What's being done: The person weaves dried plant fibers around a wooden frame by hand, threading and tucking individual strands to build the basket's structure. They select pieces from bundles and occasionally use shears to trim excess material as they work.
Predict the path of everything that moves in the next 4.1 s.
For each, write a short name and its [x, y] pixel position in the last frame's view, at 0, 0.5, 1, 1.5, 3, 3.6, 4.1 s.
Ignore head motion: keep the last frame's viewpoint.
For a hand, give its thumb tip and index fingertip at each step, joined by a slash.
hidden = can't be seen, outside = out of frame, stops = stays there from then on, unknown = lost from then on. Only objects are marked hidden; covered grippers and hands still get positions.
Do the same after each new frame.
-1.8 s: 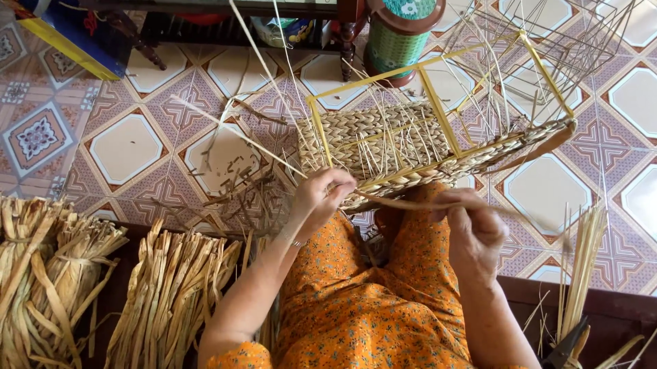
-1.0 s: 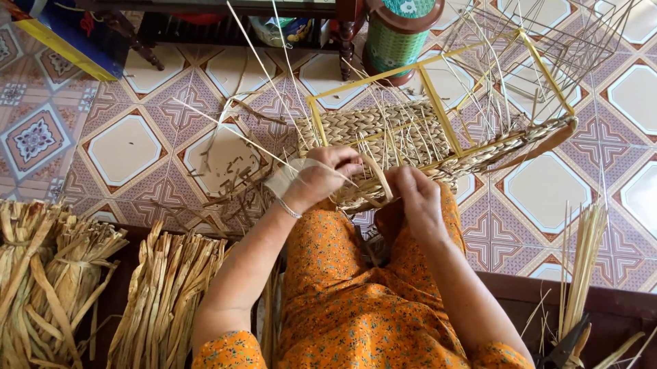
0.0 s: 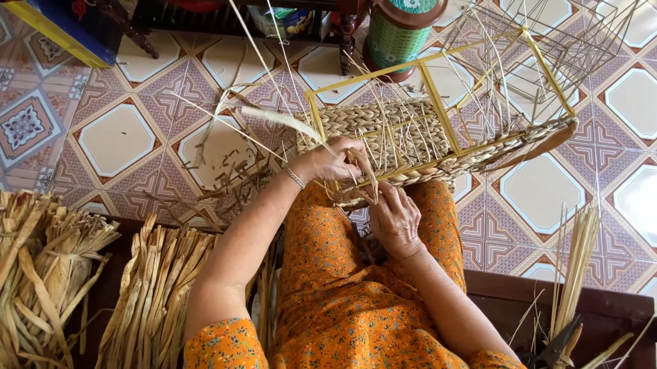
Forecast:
tan dried fiber strand: [368, 171] [375, 172] [374, 177] [367, 208] [447, 190] [387, 175] [385, 170]
pale fiber strand with a wide end: [287, 121] [328, 135] [321, 111] [323, 111] [327, 119] [328, 128] [309, 131]
left hand: [360, 178]/[362, 163] [359, 182]/[360, 174] [364, 183]/[368, 171] [354, 193]/[372, 185] [358, 164]/[371, 159] [373, 165]/[368, 164] [368, 183]/[366, 176]
right hand: [376, 200]/[370, 187] [374, 198]/[372, 184] [369, 198]/[376, 196] [373, 249]/[380, 248] [467, 190]/[462, 190] [409, 185]/[398, 188] [376, 198]/[377, 187]

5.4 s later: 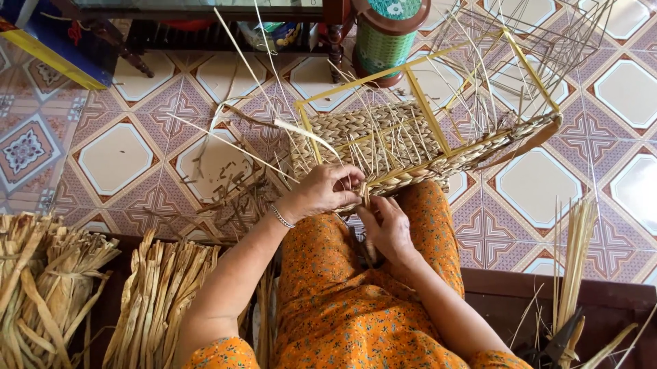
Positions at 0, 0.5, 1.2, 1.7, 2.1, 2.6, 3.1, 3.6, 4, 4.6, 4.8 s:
tan dried fiber strand: [365, 197] [377, 203] [415, 194] [417, 212] [419, 222] [409, 219] [381, 205] [354, 173] [361, 166] [383, 170] [366, 173]
pale fiber strand with a wide end: [306, 133] [310, 126] [350, 127] [311, 180] [335, 98] [313, 214] [360, 225] [310, 160] [305, 160] [310, 169] [311, 155]
left hand: [360, 202]/[362, 183] [359, 196]/[356, 189] [374, 169]/[370, 168] [363, 174]/[363, 162] [392, 157]/[388, 145] [365, 180]/[364, 143] [363, 187]/[362, 166] [363, 162]/[359, 158] [367, 178]/[365, 167] [376, 189]/[382, 177] [372, 184]/[373, 180]
right hand: [360, 211]/[370, 202] [386, 219]/[385, 225] [450, 206]/[435, 194] [444, 200]/[435, 193] [441, 208]/[431, 203] [415, 194]/[409, 206] [368, 179]/[372, 200] [377, 189]/[384, 190] stops

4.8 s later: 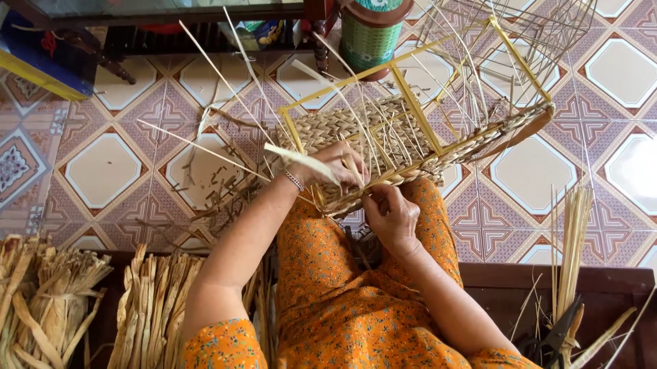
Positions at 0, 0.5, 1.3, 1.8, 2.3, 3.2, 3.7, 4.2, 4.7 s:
tan dried fiber strand: [356, 174] [366, 207] [366, 196] [364, 209] [376, 200] [365, 183] [353, 178] [362, 184] [352, 182]
pale fiber strand with a wide end: [300, 159] [293, 158] [308, 233] [336, 214] [327, 175] [339, 209] [311, 209] [308, 217] [306, 212]
left hand: [363, 185]/[364, 181] [352, 176]/[358, 179] [361, 200]/[361, 192] [361, 182]/[354, 183] [357, 177]/[352, 179] [366, 182]/[366, 172] [361, 179]/[358, 172] stops
right hand: [367, 193]/[375, 190] [374, 229]/[380, 228] [372, 202]/[376, 205] [368, 224]/[375, 230] [389, 215]/[393, 217] [380, 185]/[384, 207] [369, 192]/[377, 193] [368, 192]/[376, 192] [366, 195]/[371, 188]

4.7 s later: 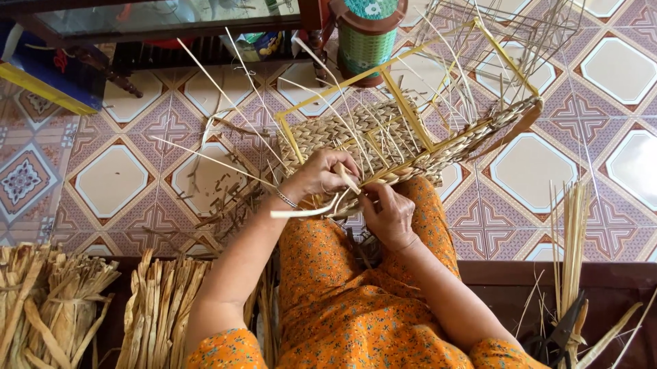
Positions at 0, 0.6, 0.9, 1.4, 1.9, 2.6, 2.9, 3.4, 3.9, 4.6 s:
tan dried fiber strand: [349, 181] [361, 209] [362, 204] [370, 191] [382, 196] [352, 174] [355, 172] [364, 175] [360, 174] [365, 180]
pale fiber strand with a wide end: [305, 212] [318, 271] [304, 217] [301, 184] [274, 102] [313, 96] [291, 131] [287, 121] [284, 129] [275, 138]
left hand: [355, 182]/[354, 177] [336, 188]/[356, 180] [346, 216]/[362, 189] [357, 191]/[354, 184] [330, 186]/[355, 169] [355, 164]/[355, 160] [360, 159]/[357, 155] [367, 176]/[366, 166] [363, 175]/[366, 170] [369, 183]/[369, 168]
right hand: [363, 193]/[368, 186] [367, 239]/[370, 237] [360, 234]/[374, 223] [384, 196]/[387, 195] [400, 194]/[395, 202] [387, 172]/[386, 179] [375, 186]/[382, 189] stops

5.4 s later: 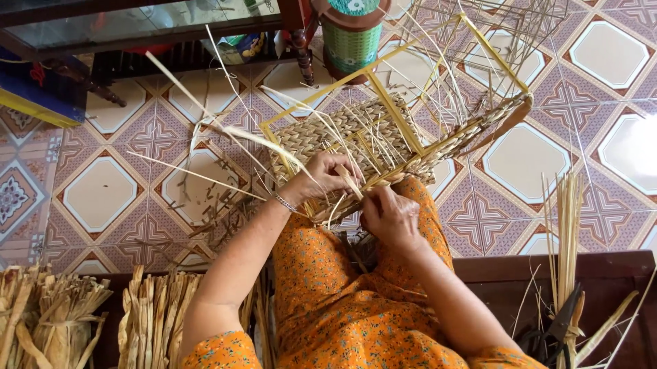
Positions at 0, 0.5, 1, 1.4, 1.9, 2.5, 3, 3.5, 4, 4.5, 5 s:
tan dried fiber strand: [352, 184] [380, 199] [370, 197] [392, 224] [361, 187] [357, 183] [361, 180] [356, 179] [380, 193] [385, 191] [388, 194]
pale fiber strand with a wide end: [267, 144] [274, 159] [271, 173] [275, 149] [308, 241] [278, 176] [275, 169] [276, 161] [280, 169] [287, 151] [288, 235]
left hand: [356, 182]/[356, 178] [349, 191]/[360, 187] [354, 183]/[349, 182] [345, 182]/[347, 181] [363, 190]/[350, 165] [357, 182]/[354, 178] [357, 183]/[357, 170] [359, 183]/[358, 179] [354, 183]/[362, 178] [354, 178]/[361, 179] [358, 187]/[366, 171]
right hand: [368, 197]/[374, 195] [423, 215]/[414, 202] [375, 201]/[385, 203] [389, 204]/[381, 199] [366, 189]/[371, 202] [367, 190]/[377, 190] [369, 189]/[376, 188] [363, 190]/[369, 186] [402, 208]/[406, 204] [413, 202]/[419, 201] [387, 179]/[379, 184]

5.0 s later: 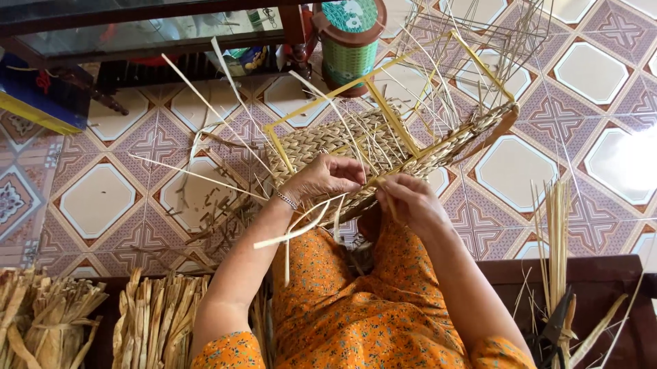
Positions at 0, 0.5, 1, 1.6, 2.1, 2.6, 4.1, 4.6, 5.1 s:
tan dried fiber strand: [388, 197] [353, 156] [357, 174] [358, 169] [357, 174] [359, 179] [389, 194] [403, 188] [353, 153]
pale fiber strand with a wide end: [291, 235] [282, 153] [271, 167] [274, 166] [272, 172] [254, 181] [280, 168] [282, 164] [294, 189]
left hand: [359, 189]/[367, 174] [362, 174]/[360, 162] [351, 163]/[356, 160] [363, 175]/[365, 170] [363, 179]/[369, 175] [370, 179]/[367, 176] [369, 174]/[369, 177] [359, 174]/[367, 179] [363, 166]/[362, 158]
right hand: [387, 182]/[379, 186] [386, 184]/[382, 188] [373, 187]/[385, 194] [375, 187]/[386, 194] [375, 187]/[386, 194] [375, 186]/[385, 193] [414, 205]/[419, 206] [442, 203]/[435, 207] [385, 180]/[387, 181]

